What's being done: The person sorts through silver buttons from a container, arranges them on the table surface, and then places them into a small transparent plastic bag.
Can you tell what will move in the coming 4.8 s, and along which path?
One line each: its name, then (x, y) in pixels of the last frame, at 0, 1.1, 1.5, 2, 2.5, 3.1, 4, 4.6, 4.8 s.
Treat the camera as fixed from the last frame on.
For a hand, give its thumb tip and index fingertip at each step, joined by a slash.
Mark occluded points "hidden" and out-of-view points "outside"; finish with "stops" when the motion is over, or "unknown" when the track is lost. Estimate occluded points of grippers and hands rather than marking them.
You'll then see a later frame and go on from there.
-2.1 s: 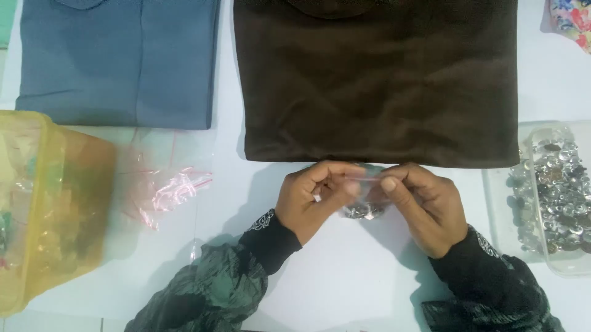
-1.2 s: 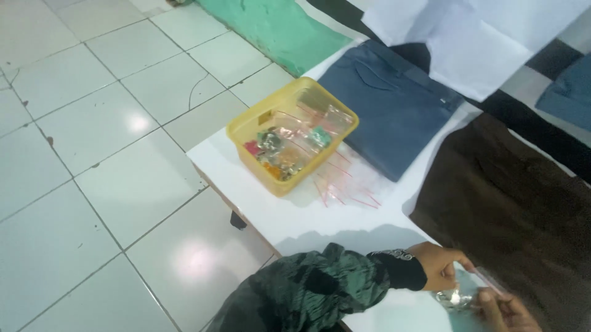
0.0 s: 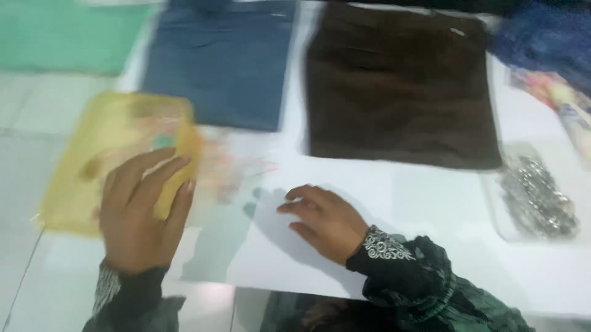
handful of silver buttons: hidden hidden hidden hidden (567, 196) (481, 196) hidden hidden hidden
left hand: (186, 179)/(186, 162) (529, 199)/(535, 196) (538, 186)/(554, 180) (515, 186)/(530, 190) (546, 185)/(561, 174) (460, 184)/(466, 175) (513, 220)/(527, 208) (504, 210)/(502, 205) (526, 202)/(523, 200)
right hand: (291, 223)/(283, 210) outside/(584, 183) (547, 216)/(545, 190) (547, 216)/(539, 202) outside/(586, 170) (517, 200)/(502, 177) (550, 231)/(541, 205) (533, 222)/(536, 212) (530, 224)/(530, 213)

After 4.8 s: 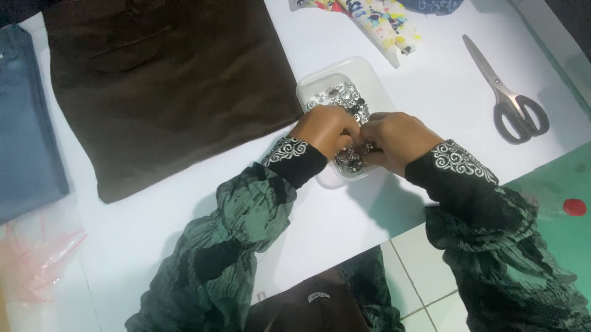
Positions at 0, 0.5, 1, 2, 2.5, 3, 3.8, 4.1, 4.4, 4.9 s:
left hand: (355, 137)/(356, 134) (347, 110)/(358, 96) (339, 98)/(355, 86) (330, 110)/(343, 95) (218, 194)/(228, 184) (225, 205)/(223, 178) (228, 199)/(222, 180) (221, 202)/(217, 186) (237, 192)/(233, 177) (339, 119)/(342, 114)
right hand: (365, 158)/(362, 146) (369, 133)/(359, 127) (382, 115)/(369, 99) (370, 114)/(354, 102) (241, 188)/(227, 190) (250, 182)/(228, 174) (242, 181)/(231, 174) (236, 189)/(223, 181) (337, 132)/(315, 125) (337, 165)/(331, 136)

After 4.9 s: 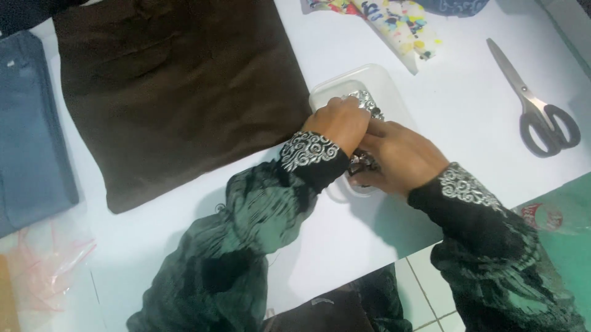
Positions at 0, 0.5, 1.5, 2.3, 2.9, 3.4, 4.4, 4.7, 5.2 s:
left hand: (355, 127)/(358, 122) (352, 125)/(349, 123) (359, 113)/(369, 112) (290, 111)/(305, 86) (180, 204)/(196, 184) (138, 206)/(172, 178) (137, 217)/(175, 190) (292, 174)/(303, 150) (353, 121)/(350, 128)
right hand: (354, 177)/(348, 146) (369, 152)/(364, 149) (366, 154)/(360, 144) (393, 99)/(351, 98) (229, 194)/(211, 181) (208, 203)/(197, 185) (221, 225)/(207, 207) (360, 141)/(346, 128) (367, 152)/(369, 145)

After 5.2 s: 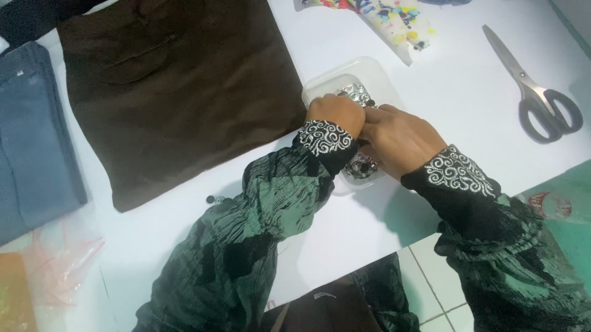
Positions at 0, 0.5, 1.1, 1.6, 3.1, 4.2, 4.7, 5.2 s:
left hand: (348, 119)/(346, 126) (349, 116)/(350, 115) (355, 99)/(366, 83) (340, 99)/(359, 85) (200, 204)/(213, 195) (177, 207)/(195, 187) stops
right hand: (360, 149)/(362, 142) (369, 137)/(362, 131) (390, 95)/(367, 93) (364, 139)/(362, 129) (235, 203)/(231, 200) (242, 191)/(234, 188) (240, 200)/(230, 193) (253, 185)/(248, 180)

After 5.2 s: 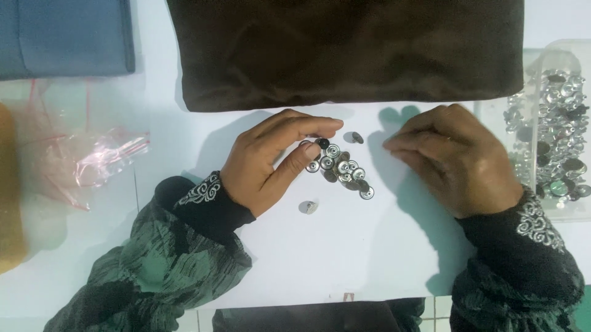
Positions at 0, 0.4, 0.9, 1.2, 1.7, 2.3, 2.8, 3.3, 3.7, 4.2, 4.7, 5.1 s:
silver button: (356, 137) (354, 148) (354, 136) (350, 139) (350, 139) (348, 120) (351, 123) stops
right hand: (395, 151)/(390, 142) (366, 154)/(359, 134) (355, 127)/(375, 135) (337, 155)/(334, 147) (346, 157)/(356, 155) (345, 135)/(338, 129) (354, 194)/(344, 174) (347, 212)/(338, 202) (363, 185)/(363, 176) (365, 152)/(346, 145) (364, 214)/(356, 203) (334, 216)/(322, 198)

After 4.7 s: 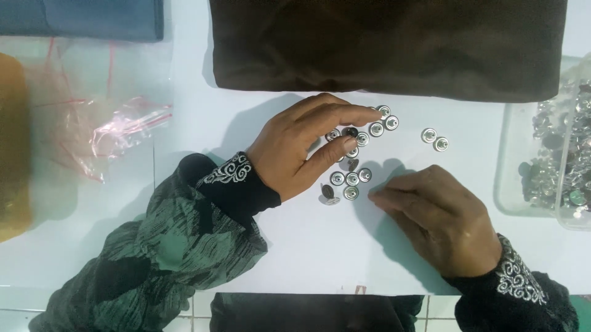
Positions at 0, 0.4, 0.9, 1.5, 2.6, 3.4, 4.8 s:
silver button: (351, 193) (348, 192) (380, 206) stops
black-faced button: (350, 133) (350, 133) (350, 133) (350, 133) (350, 133) (411, 128) hidden
left hand: (352, 139)/(374, 117) (352, 139)/(375, 117) (351, 139)/(375, 118) (341, 129)/(371, 113) (342, 149)/(366, 115) (336, 145)/(365, 116) (343, 130)/(353, 139)
right hand: (385, 205)/(379, 193) (357, 204)/(348, 185) (385, 193)/(379, 180) (415, 156)/(412, 144) (367, 148)/(372, 133) (414, 136)/(409, 120) (370, 146)/(374, 149)

